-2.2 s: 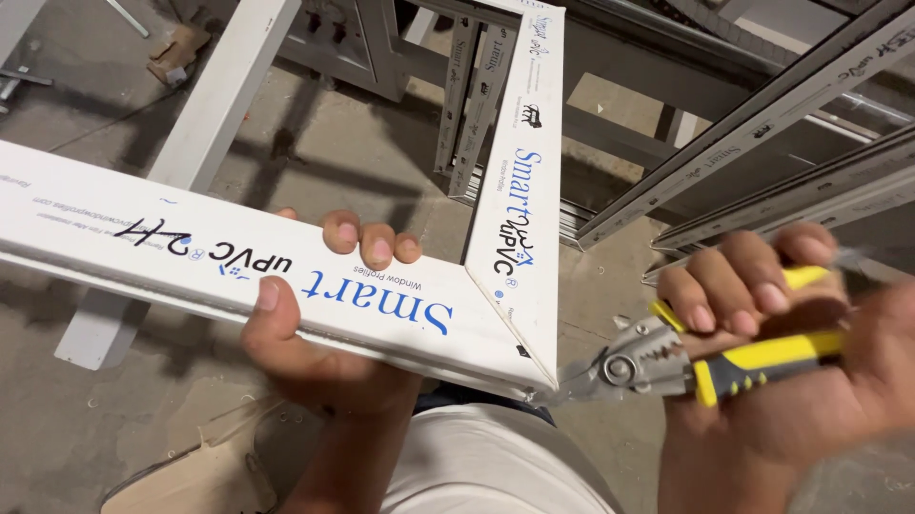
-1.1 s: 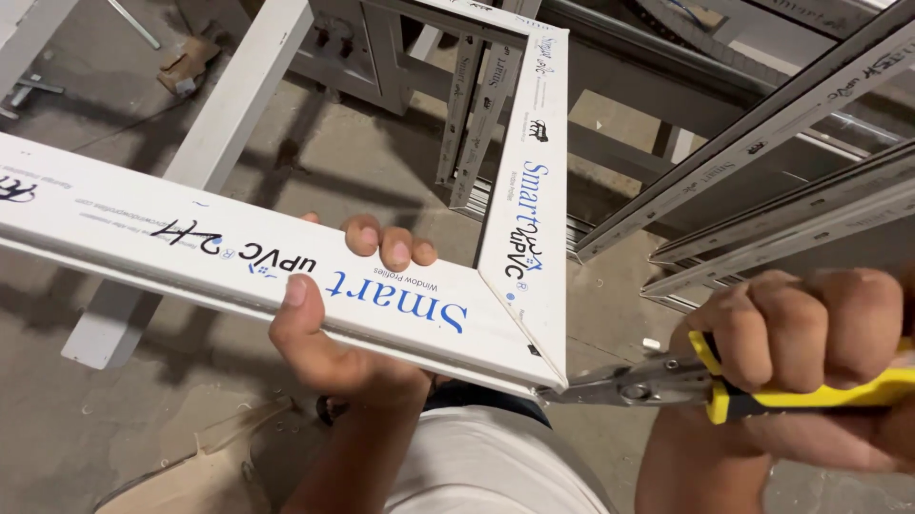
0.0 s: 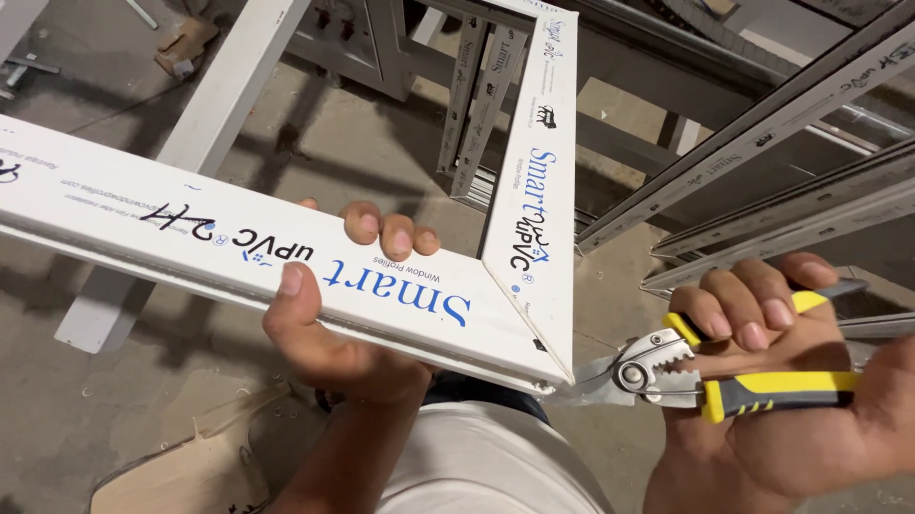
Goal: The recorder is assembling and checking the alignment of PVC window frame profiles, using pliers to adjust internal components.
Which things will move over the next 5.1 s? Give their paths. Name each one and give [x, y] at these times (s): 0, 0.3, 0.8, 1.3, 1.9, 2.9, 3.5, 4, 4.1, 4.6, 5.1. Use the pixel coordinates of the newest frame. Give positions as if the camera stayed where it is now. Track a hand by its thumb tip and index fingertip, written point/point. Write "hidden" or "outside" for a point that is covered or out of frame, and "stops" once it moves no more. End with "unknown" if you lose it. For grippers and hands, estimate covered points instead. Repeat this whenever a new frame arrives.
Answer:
yellow-handled snips: [686, 368] [682, 368] [666, 350] [663, 343] [658, 332] [687, 326] [701, 376] [696, 384] [698, 385] [705, 393] [696, 367]
left hand: [294, 270]/[317, 202] [297, 267]/[319, 202] [295, 273]/[317, 204] [303, 270]/[322, 200] [305, 273]/[325, 207] [304, 270]/[328, 201] [314, 267]/[332, 201] stops
right hand: outside/[799, 309] outside/[785, 322] [887, 292]/[761, 297] [866, 285]/[757, 297] [842, 269]/[745, 288] [863, 275]/[750, 254] outside/[819, 327] outside/[845, 360] outside/[845, 365] outside/[852, 376] outside/[816, 341]

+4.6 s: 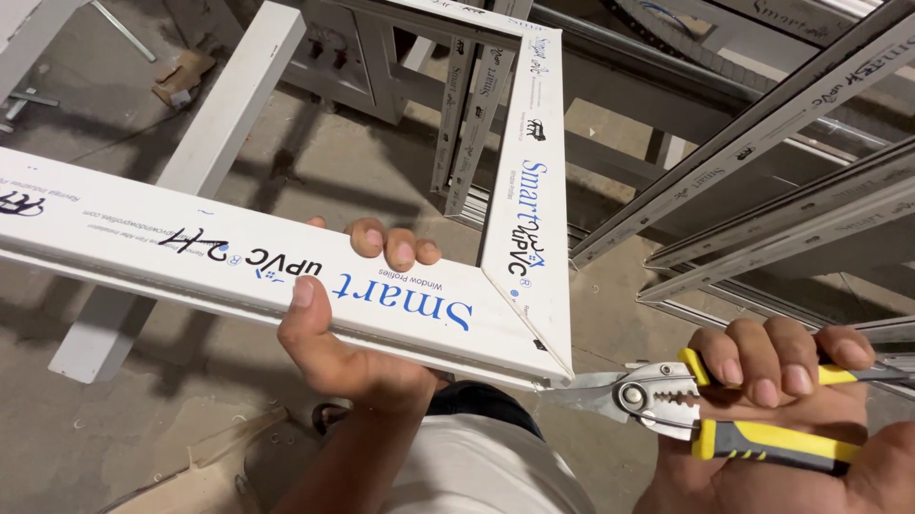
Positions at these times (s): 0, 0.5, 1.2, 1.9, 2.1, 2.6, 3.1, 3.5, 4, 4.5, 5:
white uPVC window frame: [363, 283] [365, 282] [363, 281] [358, 273] [356, 276] [356, 277] [350, 272] [339, 270] [328, 269] [312, 282] [319, 276]
yellow-handled snips: [689, 400] [680, 374] [661, 344] [696, 417] [708, 443] [699, 401] [694, 367] [707, 375] [738, 373] [710, 371] [703, 354]
left hand: [307, 284]/[325, 220] [312, 285]/[331, 221] [310, 285]/[325, 220] [320, 276]/[324, 208] [320, 277]/[321, 211] [313, 277]/[322, 213] [305, 274]/[315, 209] [284, 269]/[308, 207] [274, 268]/[297, 210] [262, 284]/[288, 216] [264, 285]/[294, 215]
right hand: outside/[825, 378] [913, 362]/[791, 346] [848, 307]/[753, 313] unknown

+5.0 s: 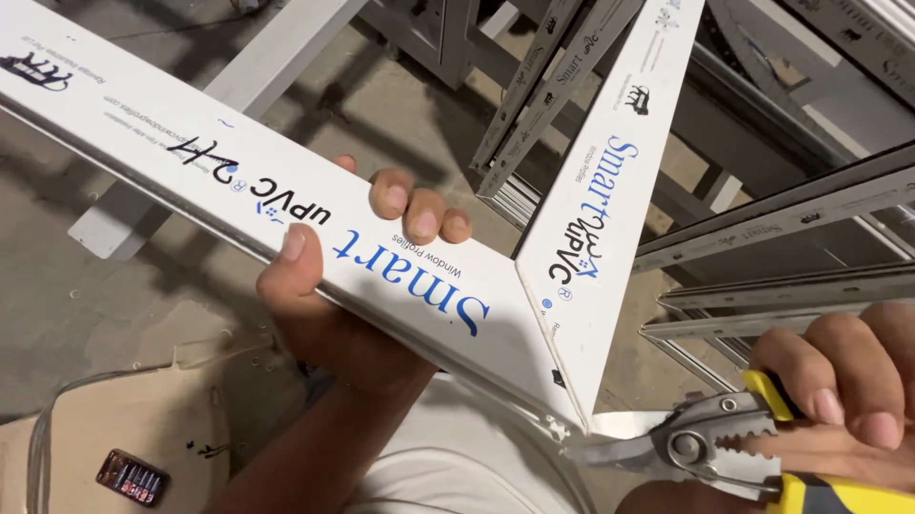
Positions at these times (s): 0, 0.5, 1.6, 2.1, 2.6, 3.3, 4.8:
white uPVC window frame: [363, 246] [360, 255] [309, 276] [264, 341] [286, 357] [305, 289] [266, 337]
yellow-handled snips: [758, 445] [751, 432] [722, 406] hidden hidden [605, 393] [493, 477]
left hand: [302, 242]/[353, 170] [311, 251]/[358, 178] [301, 249]/[346, 174] [318, 256]/[350, 189] [305, 284]/[344, 238] [383, 324]/[389, 299] outside/[500, 432]
right hand: [914, 382]/[906, 443] outside/[888, 364] outside/[895, 402] unknown

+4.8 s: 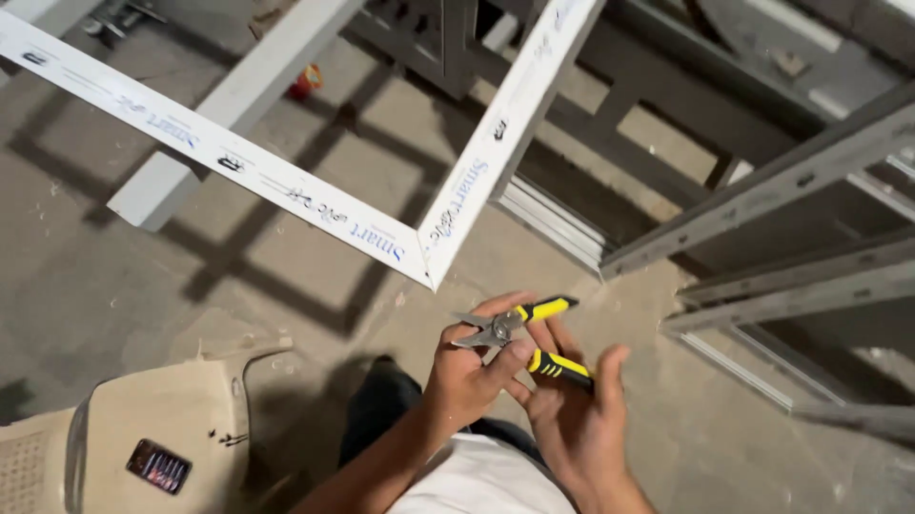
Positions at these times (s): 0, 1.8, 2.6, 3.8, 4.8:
white uPVC window frame: [329, 211] [295, 184] [277, 140] [303, 145] [331, 214]
yellow-handled snips: [522, 337] hidden [567, 260] [587, 289] [565, 329]
left hand: [532, 354]/[526, 298] [353, 198]/[374, 170] [288, 138]/[300, 116] [295, 146]/[308, 125] [373, 231]/[393, 231]
right hand: [626, 348]/[551, 317] [524, 266]/[527, 223] [582, 321]/[583, 210] [568, 324]/[595, 241] [538, 352]/[560, 320]

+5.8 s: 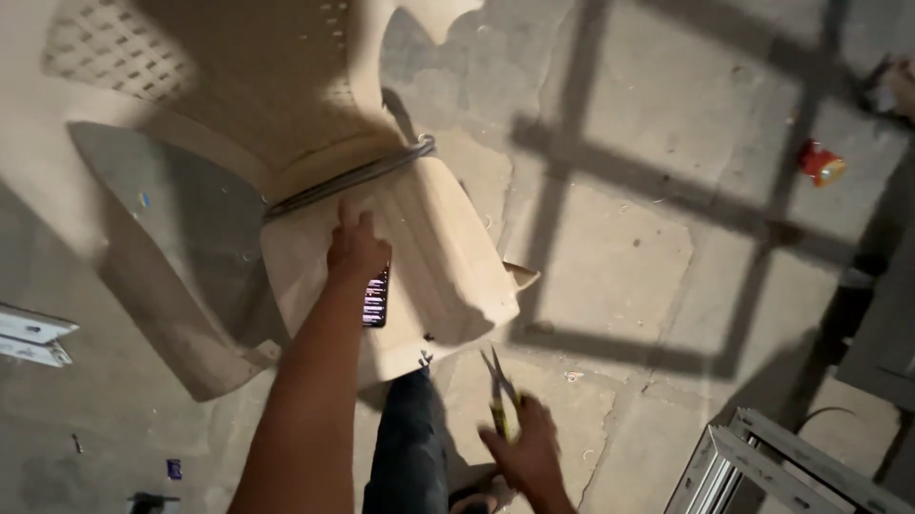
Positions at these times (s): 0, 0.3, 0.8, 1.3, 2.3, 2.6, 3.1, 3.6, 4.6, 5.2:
yellow-handled snips: [502, 395] [438, 270] [442, 263] [442, 263] [442, 263] [442, 263] [442, 263] [442, 263] hidden hidden
grey weatherseal strip: hidden hidden [372, 167] [594, 419] outside outside outside hidden outside outside
left hand: [386, 244]/[369, 214] [362, 203]/[353, 186] [347, 191]/[345, 187] [542, 422]/[539, 414] outside outside outside unknown
right hand: [484, 434]/[522, 398] [421, 302]/[460, 273] [474, 289]/[497, 271] [616, 330]/[581, 324] outside outside outside unknown

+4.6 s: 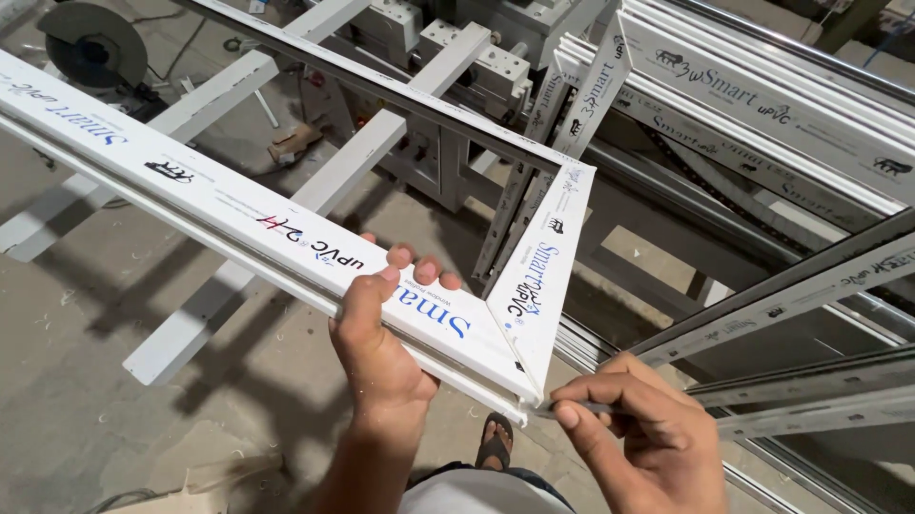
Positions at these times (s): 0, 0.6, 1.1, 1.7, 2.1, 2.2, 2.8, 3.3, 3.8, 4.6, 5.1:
white uPVC window frame: [350, 257] [351, 257] [351, 255] [369, 265] [369, 265] [365, 265] [379, 280] [379, 283] [387, 287] [344, 317] [292, 321]
grey weatherseal strip: [579, 408] [551, 436] [540, 465] [564, 457] [583, 467] [576, 479] [569, 477] [568, 471] [573, 445] [480, 445] [422, 431]
left hand: [387, 277]/[374, 235] [392, 278]/[380, 237] [387, 273]/[376, 233] [402, 283]/[389, 242] [407, 285]/[391, 243] [404, 287]/[389, 244] [411, 300]/[395, 256] [415, 304]/[401, 255] [423, 308]/[406, 259] [388, 346]/[387, 305] [372, 369]/[399, 356]
right hand: [558, 412]/[562, 398] [556, 408]/[548, 401] [551, 418]/[547, 404] [561, 415]/[562, 411] [557, 416]/[565, 419] [564, 420]/[569, 421] [576, 425]/[577, 422] [580, 428]/[579, 428] [576, 428]/[581, 434] [425, 372]/[436, 328] [386, 358]/[411, 357]

